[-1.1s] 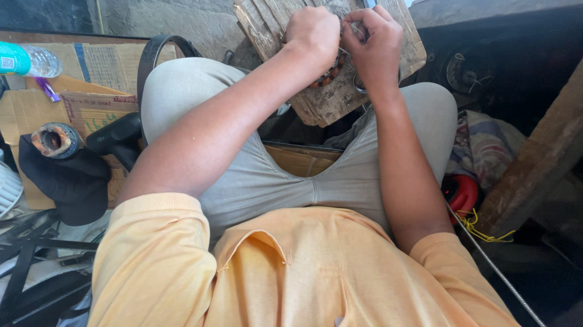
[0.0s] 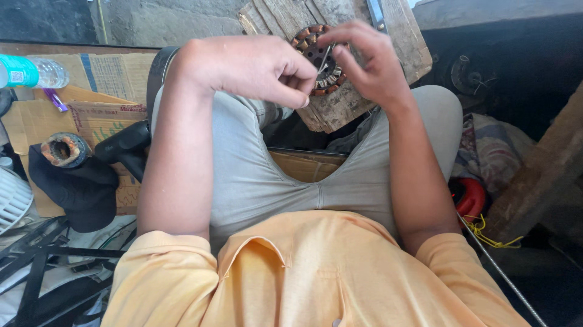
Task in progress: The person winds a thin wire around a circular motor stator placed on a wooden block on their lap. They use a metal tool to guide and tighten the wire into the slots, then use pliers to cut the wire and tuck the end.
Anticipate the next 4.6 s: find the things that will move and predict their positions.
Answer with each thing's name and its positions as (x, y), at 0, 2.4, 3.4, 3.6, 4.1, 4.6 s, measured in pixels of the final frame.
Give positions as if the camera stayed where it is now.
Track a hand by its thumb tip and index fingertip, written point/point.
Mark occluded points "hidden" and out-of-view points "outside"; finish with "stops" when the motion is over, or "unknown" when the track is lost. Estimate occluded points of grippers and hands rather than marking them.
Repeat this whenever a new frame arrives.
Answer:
thin white binding wire: (323, 60) (347, 48) (343, 54) (344, 56) stops
left hand: (301, 102)/(287, 100) (321, 16)/(321, 13) (318, 17)/(321, 16) (318, 27)/(315, 26) (319, 44)/(321, 46) (314, 56)/(312, 53)
right hand: (338, 51)/(331, 43) (363, 29)/(362, 20) (361, 35)/(360, 27) (359, 39)/(356, 33) (343, 42)/(340, 38) (338, 41)/(339, 31)

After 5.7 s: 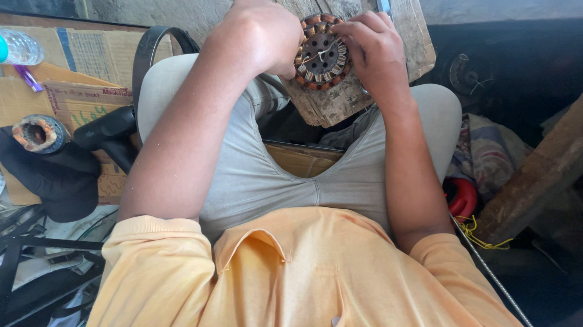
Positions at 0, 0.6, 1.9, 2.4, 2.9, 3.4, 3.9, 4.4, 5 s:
thin white binding wire: (322, 52) (323, 50) (354, 35) (352, 36) (350, 37) (350, 41) (349, 46) (351, 43) (340, 44)
left hand: (282, 73)/(274, 54) (276, 85)/(279, 72) unknown
right hand: (348, 39)/(339, 32) (350, 38)/(339, 33) (370, 13)/(368, 0) (375, 28)/(371, 12) (374, 29)/(368, 15) (369, 31)/(356, 20) (358, 32)/(356, 15) (356, 37)/(352, 21) (346, 46)/(347, 37)

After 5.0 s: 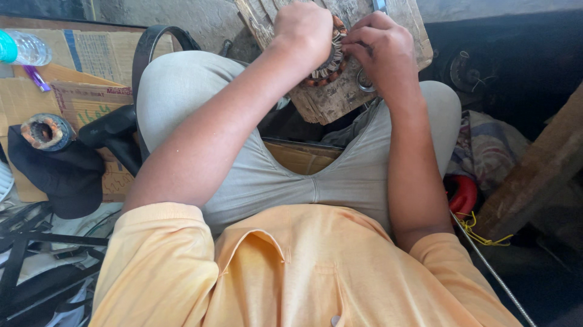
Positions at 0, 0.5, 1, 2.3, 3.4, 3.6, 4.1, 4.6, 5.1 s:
thin white binding wire: (339, 44) (330, 35) (325, 45) (324, 42) (345, 68) (345, 64) (351, 63) (352, 65) (353, 71)
left hand: (317, 37)/(317, 32) (303, 41)/(302, 36) (287, 50)/(287, 44) (289, 39)/(289, 39) (327, 63)/(324, 59) (324, 70)/(320, 68) (313, 75)/(310, 73) (313, 81)/(306, 78) (317, 86)/(310, 83)
right hand: (344, 46)/(346, 37) (344, 29)/(346, 21) (344, 34)/(341, 27) (347, 35)/(345, 29) (369, 63)/(363, 52) (369, 60)/(361, 50) (376, 60)/(370, 51) (382, 60)/(373, 52) (386, 61)/(379, 47)

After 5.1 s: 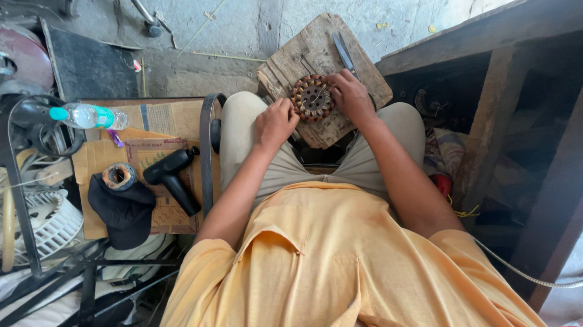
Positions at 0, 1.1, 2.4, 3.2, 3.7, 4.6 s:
thin white binding wire: (314, 98) (310, 85) (322, 80) (325, 81) (324, 81) (323, 77)
left hand: (293, 111)/(289, 110) (286, 89)/(283, 89) (300, 82)/(298, 79) (300, 83)/(297, 81) (301, 82)/(298, 81) (310, 85)/(305, 78)
right hand: (333, 89)/(326, 82) (315, 92)/(314, 76) (330, 75)/(326, 65) (332, 77)/(329, 70) (333, 76)/(329, 71) (328, 69)/(324, 65)

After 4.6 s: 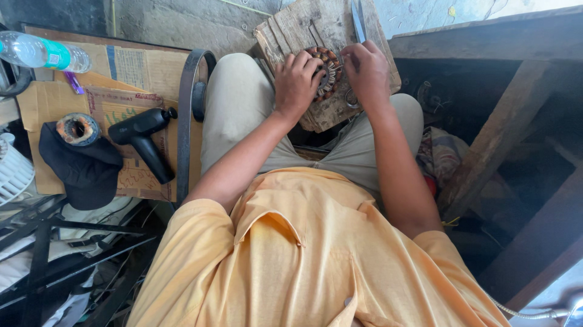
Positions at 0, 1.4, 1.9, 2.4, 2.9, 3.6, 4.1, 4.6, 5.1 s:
thin white binding wire: (339, 66) (331, 64) (315, 71) (317, 71) (327, 69) (319, 76) stops
large metal scissors: (363, 44) (363, 44) (363, 44) (363, 44) (363, 44) (360, 72) (348, 110) (329, 115) (329, 114)
left hand: (324, 73)/(319, 64) (321, 72)/(315, 68) (301, 72)/(295, 70) (298, 74)/(293, 71) (295, 83)/(288, 78) (318, 76)/(315, 70) (311, 74)/(309, 70) (311, 78)/(309, 77) (310, 77)/(309, 77)
right hand: (347, 59)/(344, 54) (339, 61)/(337, 55) (335, 65)/(334, 59) (336, 63)/(339, 59) (370, 75)/(371, 72) (352, 101)/(364, 88) (351, 136)/(344, 140) (337, 146)/(333, 153) (330, 144)/(335, 154)

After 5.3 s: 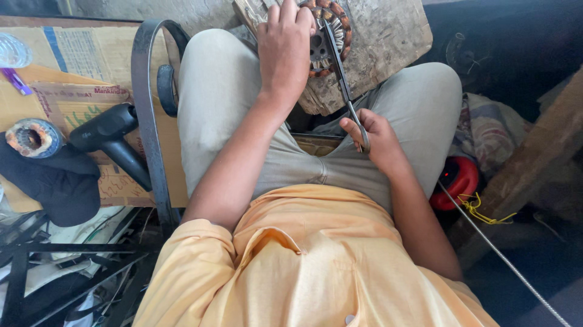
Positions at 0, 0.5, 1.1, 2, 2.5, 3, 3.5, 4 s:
thin white binding wire: (320, 24) (319, 25) (316, 24) (323, 6) (334, 19) (348, 35) (351, 52) (350, 51)
large metal scissors: (342, 79) (340, 80) (338, 81) (359, 69) (388, 28) (435, 22) stops
left hand: (310, 25)/(309, 23) (311, 27)/(307, 23) (311, 26)/(306, 22) (320, 10)/(316, 9) outside (331, 35)/(337, 39) (340, 58)/(343, 62) (342, 59)/(341, 64)
right hand: (344, 121)/(352, 133) (334, 122)/(351, 135) (336, 120)/(349, 133) (354, 115)/(365, 132) (369, 62)/(396, 72) (359, 49)/(372, 12) (358, 48)/(359, 49) (358, 45)/(355, 45)

